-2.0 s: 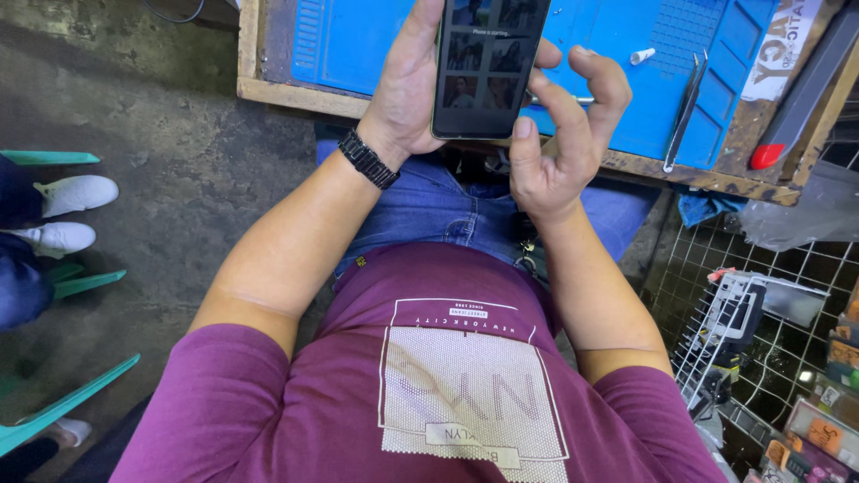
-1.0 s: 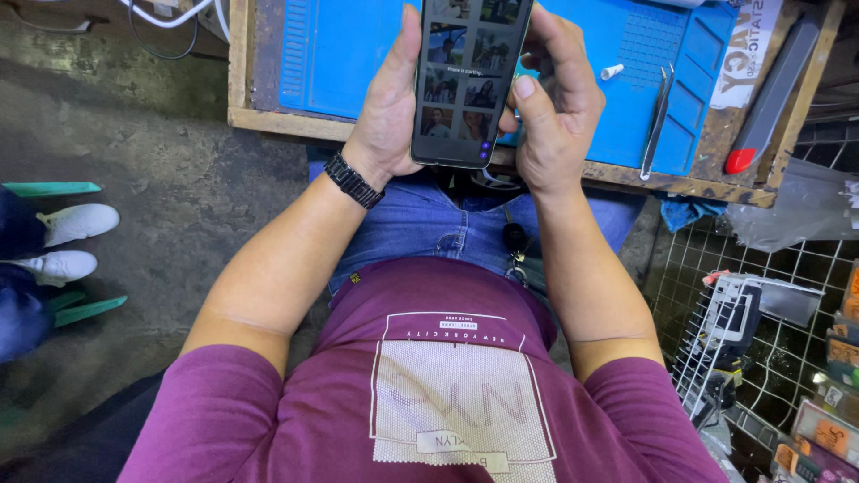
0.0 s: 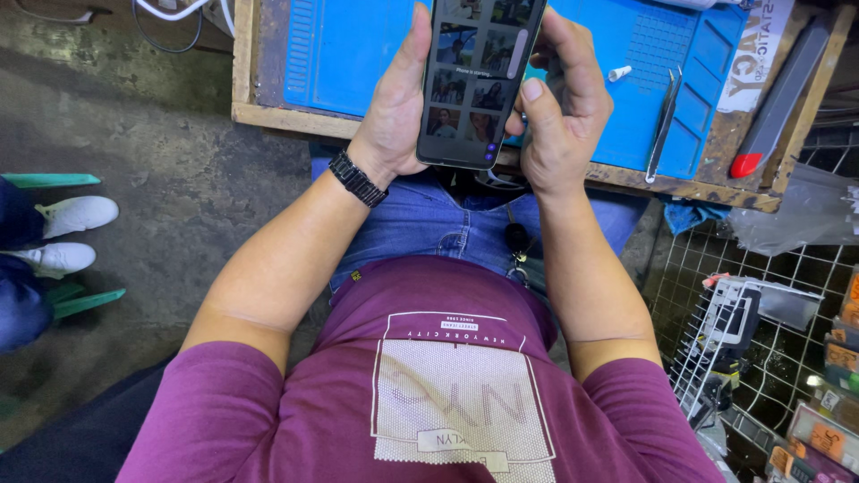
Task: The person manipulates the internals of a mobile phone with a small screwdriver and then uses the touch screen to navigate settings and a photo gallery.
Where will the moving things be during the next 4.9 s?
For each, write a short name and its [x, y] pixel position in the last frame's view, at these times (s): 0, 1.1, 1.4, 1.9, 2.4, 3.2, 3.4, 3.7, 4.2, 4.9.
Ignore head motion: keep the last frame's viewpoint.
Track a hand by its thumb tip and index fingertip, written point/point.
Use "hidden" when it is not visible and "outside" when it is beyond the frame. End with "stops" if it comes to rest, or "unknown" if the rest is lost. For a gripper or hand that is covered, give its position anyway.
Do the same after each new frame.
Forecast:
left hand: [406, 12]/[511, 44] [408, 15]/[512, 42] [402, 13]/[507, 50] [402, 16]/[509, 57] [403, 17]/[508, 56] [411, 21]/[515, 49] [411, 23]/[515, 51] [412, 24]/[512, 47] [415, 25]/[513, 45] [419, 30]/[502, 42]
right hand: [529, 88]/[547, 25] [528, 98]/[552, 29] [529, 105]/[547, 40] [532, 107]/[541, 50] [529, 109]/[541, 51] [526, 101]/[557, 35] [527, 102]/[557, 35] [526, 102]/[558, 36] [525, 104]/[559, 36] [495, 77]/outside

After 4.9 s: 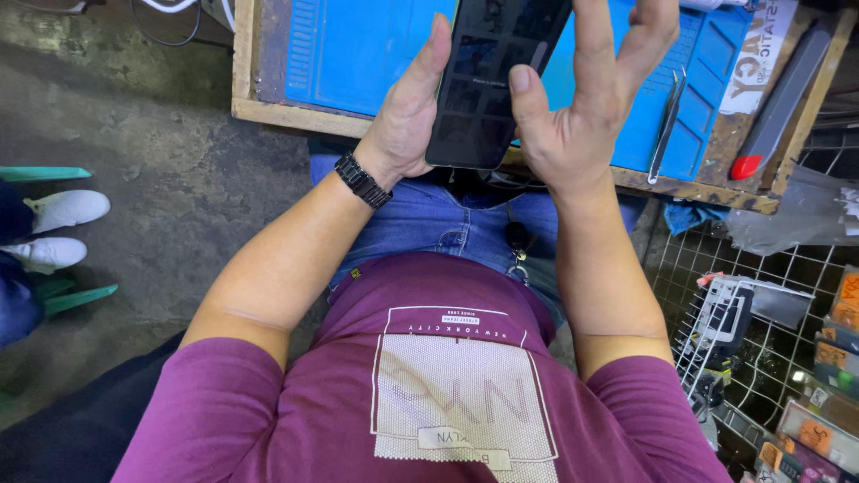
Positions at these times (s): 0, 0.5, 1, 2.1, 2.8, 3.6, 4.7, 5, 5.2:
green-edged smartphone: [494, 74] [492, 70] [487, 71] [490, 69] [482, 68] [479, 72] [477, 80] stops
left hand: [433, 23]/[517, 37] [432, 22]/[513, 42] [425, 18]/[514, 42] [429, 17]/[513, 38] [420, 15]/[508, 41] [417, 15]/[502, 45] [420, 20]/[504, 60] stops
right hand: [510, 73]/outside [515, 90]/[553, 26] [502, 106]/[529, 53] [512, 77]/[549, 32] [497, 121]/[513, 80] [486, 147]/[494, 115] [470, 162]/[475, 127] stops

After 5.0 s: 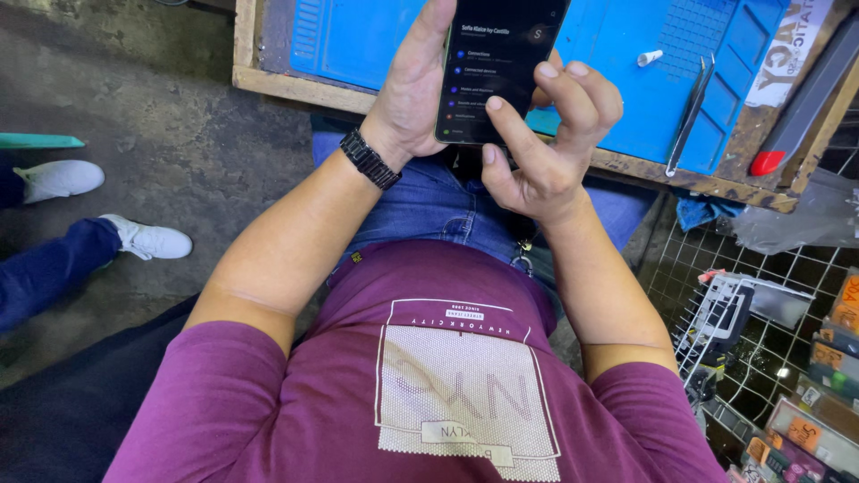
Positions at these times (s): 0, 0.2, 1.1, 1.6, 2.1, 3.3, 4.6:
right hand: [485, 144]/[490, 105] [483, 143]/[489, 105] [492, 148]/[502, 108] [502, 132]/[519, 92] [502, 139]/[518, 101] [495, 145]/[499, 112] [485, 131]/[501, 82]

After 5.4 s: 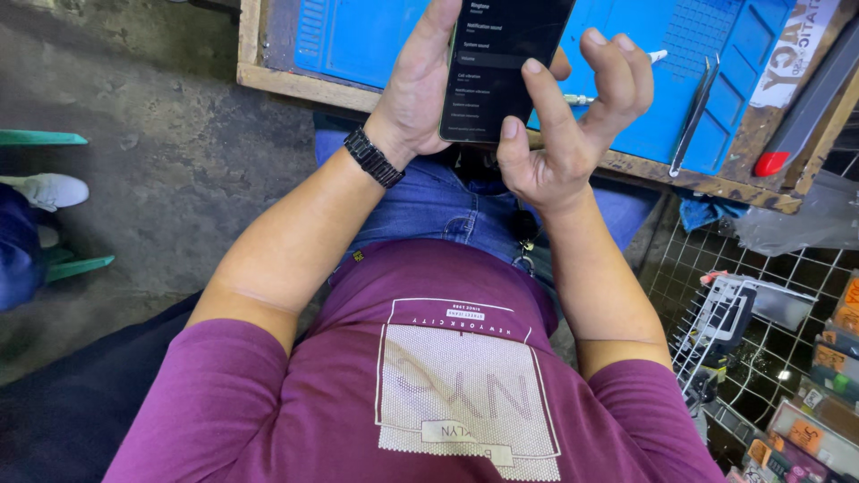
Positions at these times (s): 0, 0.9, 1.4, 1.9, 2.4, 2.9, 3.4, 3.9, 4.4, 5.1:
right hand: [504, 119]/[528, 67] [507, 108]/[536, 53] [509, 97]/[539, 40] [501, 74]/outside [520, 78]/[559, 10] [513, 76]/[550, 5] [534, 109]/[554, 62] [508, 131]/[522, 93] [503, 130]/[515, 94] [530, 131]/[540, 96]

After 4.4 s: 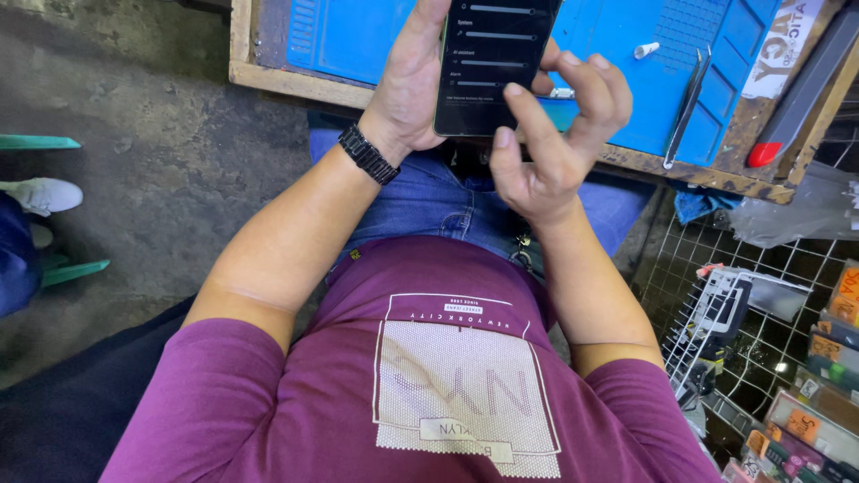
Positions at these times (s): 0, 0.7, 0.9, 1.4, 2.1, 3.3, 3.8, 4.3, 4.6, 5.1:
left hand: outside/[531, 32] outside/[532, 32] outside/[534, 30] outside/[535, 19] outside outside/[509, 14] outside/[534, 17] outside/[514, 16] outside/[508, 15] outside/[523, 19]
right hand: [499, 129]/[511, 93] [527, 130]/[536, 95] [535, 116]/[546, 78] [533, 54]/outside [479, 51]/outside [485, 70]/[512, 3] [532, 67]/[563, 3] [492, 69]/[519, 2] [483, 69]/[508, 4] [511, 79]/[528, 31]

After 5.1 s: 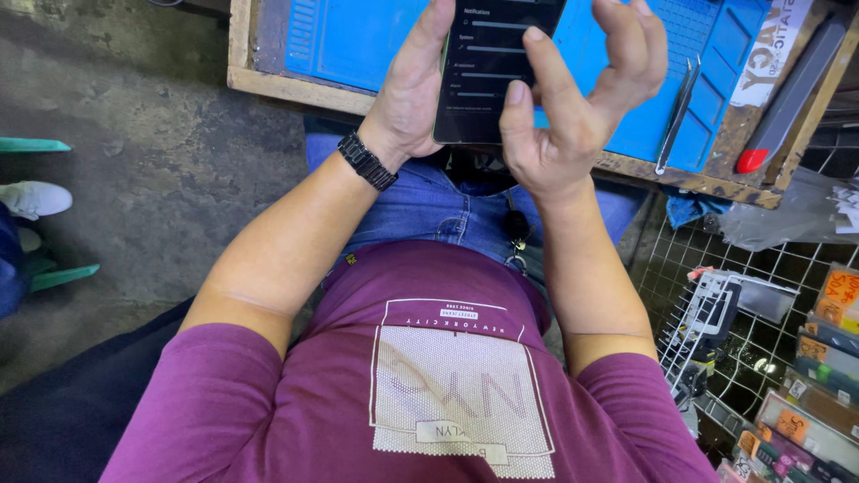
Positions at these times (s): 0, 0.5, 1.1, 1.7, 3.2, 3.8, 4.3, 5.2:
green-edged smartphone: [495, 59] [496, 60] [498, 59] [496, 57] [583, 65] [531, 111] [532, 121] [531, 134]
left hand: outside/[523, 24] outside/[518, 25] outside/[515, 29] outside/[531, 34] [534, 142]/[561, 29] [512, 163]/[584, 89] [520, 135]/[583, 103] [518, 142]/[567, 128]
right hand: [511, 83]/[528, 36] [500, 84]/[524, 31] [500, 83]/[521, 31] [535, 107]/[555, 66] [654, 138]/[642, 69] [617, 111]/[627, 86] [590, 132]/[621, 102] [584, 155]/[618, 122]

